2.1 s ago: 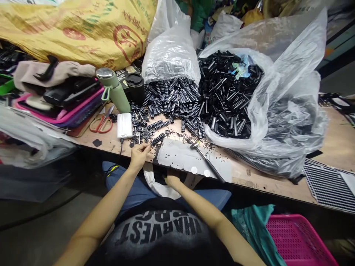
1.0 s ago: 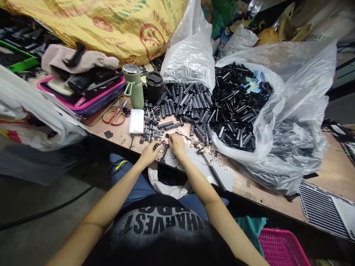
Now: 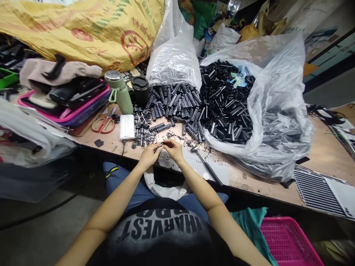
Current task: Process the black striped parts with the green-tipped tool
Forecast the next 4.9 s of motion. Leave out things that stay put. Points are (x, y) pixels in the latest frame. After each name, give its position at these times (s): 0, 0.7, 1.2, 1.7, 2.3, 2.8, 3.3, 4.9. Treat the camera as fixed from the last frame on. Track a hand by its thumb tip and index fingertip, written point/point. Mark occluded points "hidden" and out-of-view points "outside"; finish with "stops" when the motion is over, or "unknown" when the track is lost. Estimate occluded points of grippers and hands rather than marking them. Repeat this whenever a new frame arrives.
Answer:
black striped part: (156, 149) (155, 147) (157, 148) (147, 145) (162, 150) (172, 153) (170, 147) (171, 145)
left hand: (162, 147)/(163, 143) (161, 145)/(161, 144) (161, 147)/(161, 142) (152, 144)/(152, 140) (166, 150)/(166, 144) (177, 153)/(177, 145) (175, 148)/(174, 143) (183, 146)/(177, 147)
right hand: (163, 145)/(163, 142) (168, 137)/(166, 134) (163, 146)/(160, 143) (155, 138)/(153, 136) (169, 148)/(167, 145) (180, 154)/(176, 151) (208, 132)/(206, 129) (264, 143)/(265, 132)

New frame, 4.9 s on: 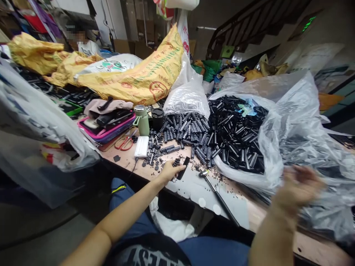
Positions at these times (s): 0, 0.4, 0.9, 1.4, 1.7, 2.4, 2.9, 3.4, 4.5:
small hammer with black handle: (218, 197) (218, 197) (218, 197) (218, 197) (218, 197) (210, 204) (191, 205) (219, 196) hidden
black striped part: (176, 163) (181, 164) (181, 178) (181, 186) (185, 183) (189, 185) hidden hidden hidden
smooth black plastic cover: (184, 168) (186, 174) (186, 178) (184, 185) (187, 182) (191, 184) hidden hidden hidden
left hand: (188, 165)/(182, 166) (190, 167)/(187, 168) (185, 164)/(188, 167) (189, 170)/(188, 176) (192, 177)/(193, 174) (185, 186)/(192, 181) (192, 193)/(196, 182) (179, 152)/(179, 148) unknown
right hand: (269, 166)/(270, 155) (179, 181)/(191, 155) (176, 193)/(191, 163) (177, 199)/(187, 169) (180, 192)/(191, 170) (208, 205)/(208, 211) (190, 202)/(190, 208) (218, 189)/(220, 190) (205, 167)/(208, 162)

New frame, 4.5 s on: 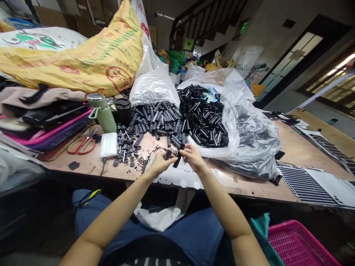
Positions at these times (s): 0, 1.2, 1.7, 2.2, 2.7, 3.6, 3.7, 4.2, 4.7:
small hammer with black handle: hidden (201, 175) (201, 175) (198, 176) (192, 177) (197, 166) (200, 172) stops
black striped part: hidden (160, 168) (172, 164) (170, 168) (165, 172) hidden hidden hidden hidden
black striped part: hidden hidden hidden hidden hidden hidden hidden (150, 147) (159, 157)
smooth black plastic cover: (179, 157) (164, 164) (173, 162) (172, 167) (165, 170) hidden hidden hidden hidden
smooth black plastic cover: hidden hidden hidden hidden hidden hidden hidden (186, 136) (165, 148)
right hand: (182, 149)/(184, 144) (158, 181)/(165, 150) (168, 172)/(173, 155) (197, 173)/(197, 177) (189, 177)/(186, 180) (190, 154)/(191, 152) (189, 142)/(189, 139) (183, 135)/(183, 135) (174, 155)/(165, 158)

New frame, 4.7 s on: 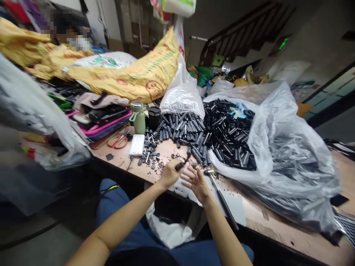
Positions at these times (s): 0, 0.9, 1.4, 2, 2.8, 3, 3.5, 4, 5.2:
small hammer with black handle: (221, 196) (221, 196) (221, 196) (221, 196) (217, 199) (211, 203) (203, 192) (217, 190) (227, 199)
black striped part: (179, 166) (180, 174) (181, 178) (184, 181) (188, 183) (187, 183) (188, 181) hidden hidden
smooth black plastic cover: (187, 159) (198, 188) (186, 176) (187, 178) (190, 181) (189, 183) (189, 179) hidden hidden
left hand: (185, 167)/(184, 168) (185, 165)/(188, 163) (188, 164)/(189, 167) (189, 166)/(191, 170) (185, 183)/(192, 180) (188, 188)/(193, 181) (188, 189)/(193, 184) (163, 135)/(161, 132) (188, 167)/(185, 163)
right hand: (196, 168)/(185, 169) (191, 196)/(205, 176) (180, 193)/(191, 164) (180, 193)/(191, 164) (214, 199)/(211, 200) (208, 203)/(206, 206) (202, 193)/(200, 195) (216, 191)/(218, 194) (208, 147)/(209, 147)

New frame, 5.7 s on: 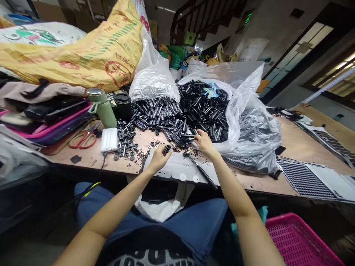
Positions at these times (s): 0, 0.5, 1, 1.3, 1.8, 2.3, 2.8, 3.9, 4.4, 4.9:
small hammer with black handle: (201, 169) (201, 169) (201, 169) (201, 169) (201, 169) (201, 169) (201, 169) (180, 177) (196, 163) (188, 160)
white power bank: (109, 140) (109, 140) (109, 140) (109, 140) (109, 140) (109, 140) (109, 140) (109, 140) (109, 140) (102, 134)
black striped part: (166, 151) (170, 153) (165, 159) (160, 158) (161, 158) (163, 163) (175, 163) hidden hidden hidden
smooth black plastic cover: (189, 137) (176, 159) (178, 168) (179, 167) (176, 165) (166, 160) (176, 162) hidden hidden hidden
left hand: (172, 153)/(172, 149) (178, 158)/(173, 159) (164, 164)/(165, 158) (162, 161)/(162, 156) (164, 147)/(168, 146) (168, 149)/(169, 154) (176, 164)/(177, 155) (176, 172)/(178, 164) (154, 154)/(152, 145) (112, 139)/(105, 133)
right hand: (196, 141)/(195, 141) (175, 156)/(174, 147) (171, 175)/(180, 154) (172, 177)/(181, 157) (169, 180)/(179, 152) (161, 179)/(168, 147) (169, 169)/(176, 153) (178, 177)/(179, 181) (194, 162)/(198, 160) (189, 163)/(192, 160)

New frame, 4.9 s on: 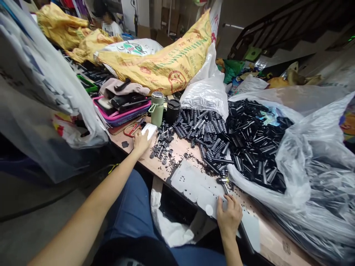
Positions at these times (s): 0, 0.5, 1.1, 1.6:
green thermos bottle: (157, 109) (157, 109) (155, 95) (123, 140)
left hand: (152, 138)/(148, 131) (161, 115)/(152, 106) (164, 103)/(151, 91) (137, 147)/(125, 133)
right hand: (220, 198)/(225, 195) (220, 197)/(224, 196) (167, 167)/(168, 161) (157, 136)/(158, 132)

